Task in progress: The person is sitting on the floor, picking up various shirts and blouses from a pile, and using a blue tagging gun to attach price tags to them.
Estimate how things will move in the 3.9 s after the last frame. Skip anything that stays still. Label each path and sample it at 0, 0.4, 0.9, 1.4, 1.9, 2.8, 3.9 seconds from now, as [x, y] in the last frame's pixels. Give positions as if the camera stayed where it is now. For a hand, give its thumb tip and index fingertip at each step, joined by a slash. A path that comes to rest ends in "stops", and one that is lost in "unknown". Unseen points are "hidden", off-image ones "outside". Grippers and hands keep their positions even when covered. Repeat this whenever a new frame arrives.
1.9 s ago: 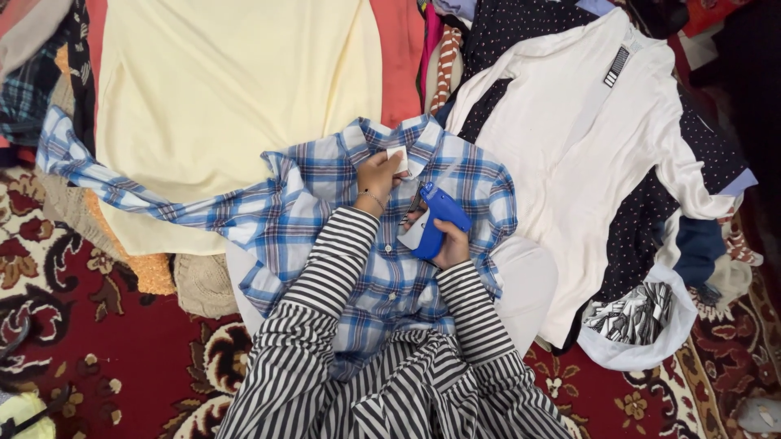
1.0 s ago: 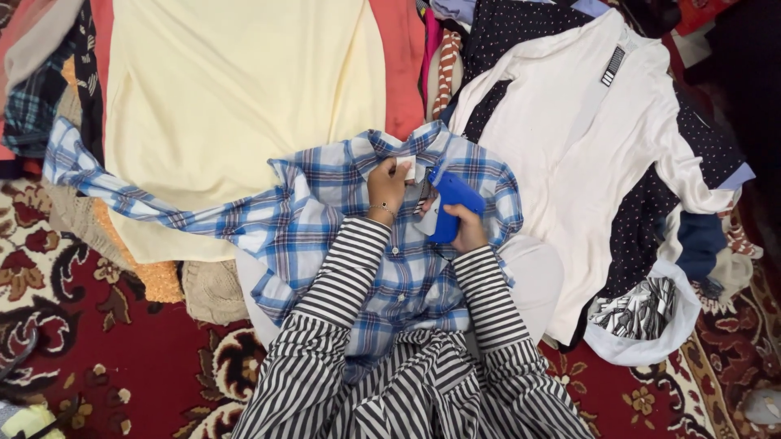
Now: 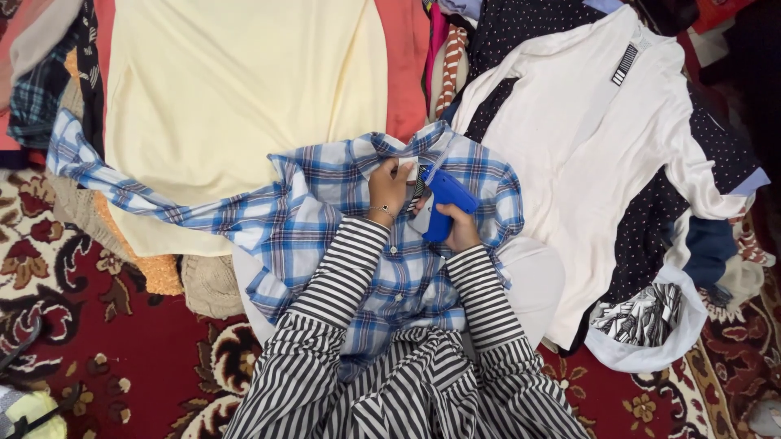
right hand: [435, 202]/[437, 182] [435, 202]/[437, 182] [435, 201]/[438, 181] [429, 201]/[438, 184] [422, 198]/[435, 180] [425, 199]/[432, 185] [418, 200]/[435, 185]

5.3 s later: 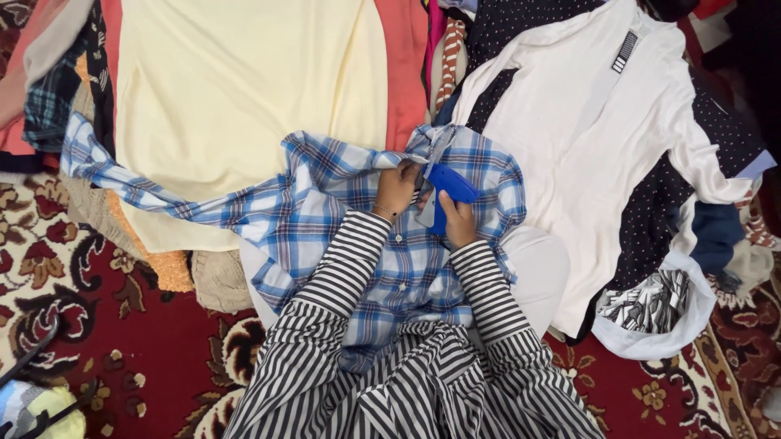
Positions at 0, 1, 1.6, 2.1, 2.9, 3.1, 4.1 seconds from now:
right hand: [441, 199]/[451, 180] [414, 196]/[433, 185] [416, 199]/[424, 194] [426, 197]/[423, 207] [428, 196]/[426, 203] [417, 197]/[425, 194] [422, 199]/[424, 195]

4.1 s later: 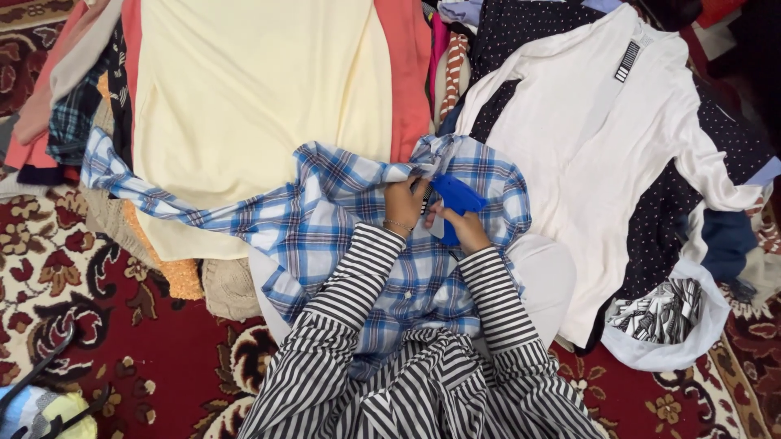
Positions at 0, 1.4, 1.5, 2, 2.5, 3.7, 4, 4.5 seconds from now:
blue plaid shirt: [406, 257] [404, 255] [404, 255] [406, 255] [406, 256] [407, 257] [383, 235] [383, 235]
blue tagging gun: [456, 199] [460, 200] [464, 200] [469, 199] [470, 199] [482, 202] [494, 200] [548, 208]
black-and-white striped price tag: [423, 198] [411, 178] [410, 177] [411, 181] hidden hidden [445, 176] [445, 176]
left hand: [429, 177]/[421, 179] [427, 169]/[417, 175] [424, 168]/[416, 175] [424, 174]/[419, 176] [425, 176]/[420, 176] [448, 182]/[440, 175] [454, 188]/[456, 186] [499, 216]/[487, 207]
right hand: [431, 206]/[433, 202] [440, 208]/[434, 209] [444, 206]/[437, 206] [452, 202]/[445, 202] [453, 203]/[446, 202] [470, 199]/[457, 199] [480, 200]/[468, 191] [523, 219]/[521, 189]

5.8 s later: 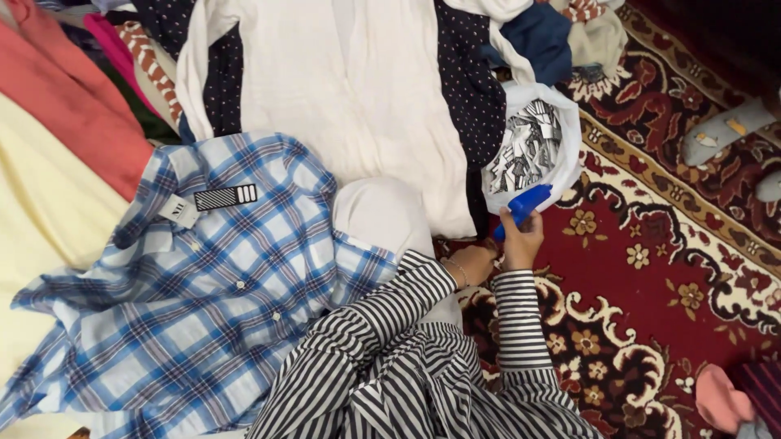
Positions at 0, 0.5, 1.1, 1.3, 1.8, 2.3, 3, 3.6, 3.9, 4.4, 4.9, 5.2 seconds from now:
blue plaid shirt: [207, 296] [207, 296] [207, 296] [207, 296] [207, 296] [207, 296] [232, 291] [233, 292] [236, 287] [228, 285] [227, 277] [217, 281]
blue tagging gun: [525, 205] [509, 211] [505, 214] [503, 215] [490, 228] stops
left hand: [490, 262]/[491, 259] [477, 252]/[481, 255] [472, 259]/[469, 263] [457, 250]/[457, 258] [400, 202]/[398, 206] [152, 242]/[154, 224] [90, 276]/[40, 261] [72, 272]/[30, 256] [68, 277]/[46, 251] [49, 265]/[50, 261] [66, 259]/[47, 253] [33, 259]/[26, 256]
right hand: [501, 207]/[518, 204] [491, 221]/[517, 218] [486, 225]/[514, 222] [487, 227]/[530, 216] [423, 179]/[434, 158] [232, 190]/[211, 181] [228, 183]/[196, 163] [238, 164]/[210, 124] [239, 157]/[216, 126] [220, 162]/[218, 157] [218, 163]/[223, 159] [221, 157]/[220, 152]

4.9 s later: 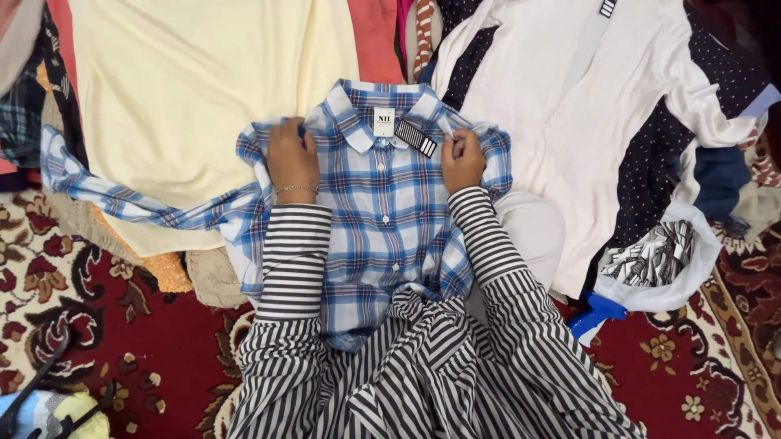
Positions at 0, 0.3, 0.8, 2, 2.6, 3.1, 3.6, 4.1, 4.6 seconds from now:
blue plaid shirt: [383, 222] [382, 220] [380, 215] [467, 216] [510, 200] [535, 170] [551, 148] [565, 121] [576, 104]
black-and-white striped price tag: [416, 138] [416, 138] [416, 131] [599, 157] [629, 144] [650, 110] [669, 77] [677, 41] [694, 13]
left hand: [308, 135]/[301, 123] [303, 122]/[301, 117] [333, 145]/[308, 111] [493, 154]/[511, 114] [532, 130]/[546, 95] [551, 89]/[570, 53] [558, 57]/[583, 28] [564, 26]/outside [570, 17]/outside
right hand: [446, 136]/[454, 135] [457, 134]/[461, 130] [423, 152]/[458, 119] [583, 158]/[640, 168] [612, 145]/[671, 148] [617, 124]/[693, 115] [640, 94]/[714, 79] [654, 62]/[716, 45] [667, 39]/[716, 26]

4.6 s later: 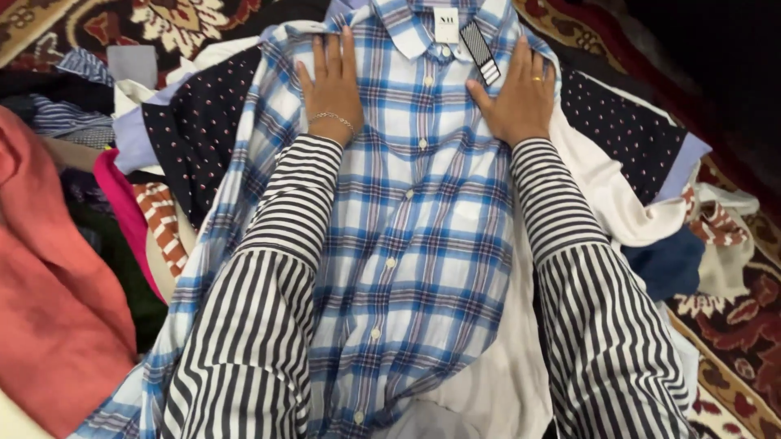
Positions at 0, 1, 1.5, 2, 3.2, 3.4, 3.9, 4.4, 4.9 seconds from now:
blue plaid shirt: [403, 205] [376, 225] [384, 228] [386, 230] [415, 227] [414, 228] [413, 228] [412, 230] [409, 216]
left hand: [337, 96]/[344, 30] [293, 166]/[254, 129] [312, 168]/[278, 132] [316, 167]/[282, 129] [313, 159]/[278, 124] [312, 159]/[278, 124] [312, 159]/[277, 125] [310, 160]/[276, 126] [323, 186]/[302, 169]
right hand: [471, 79]/[523, 38] [491, 194]/[495, 175] [474, 191]/[478, 181] [480, 171]/[473, 168] [658, 158]/[669, 131] [641, 163]/[677, 130] [581, 156]/[579, 137] [566, 158]/[632, 122] [501, 209]/[513, 185]

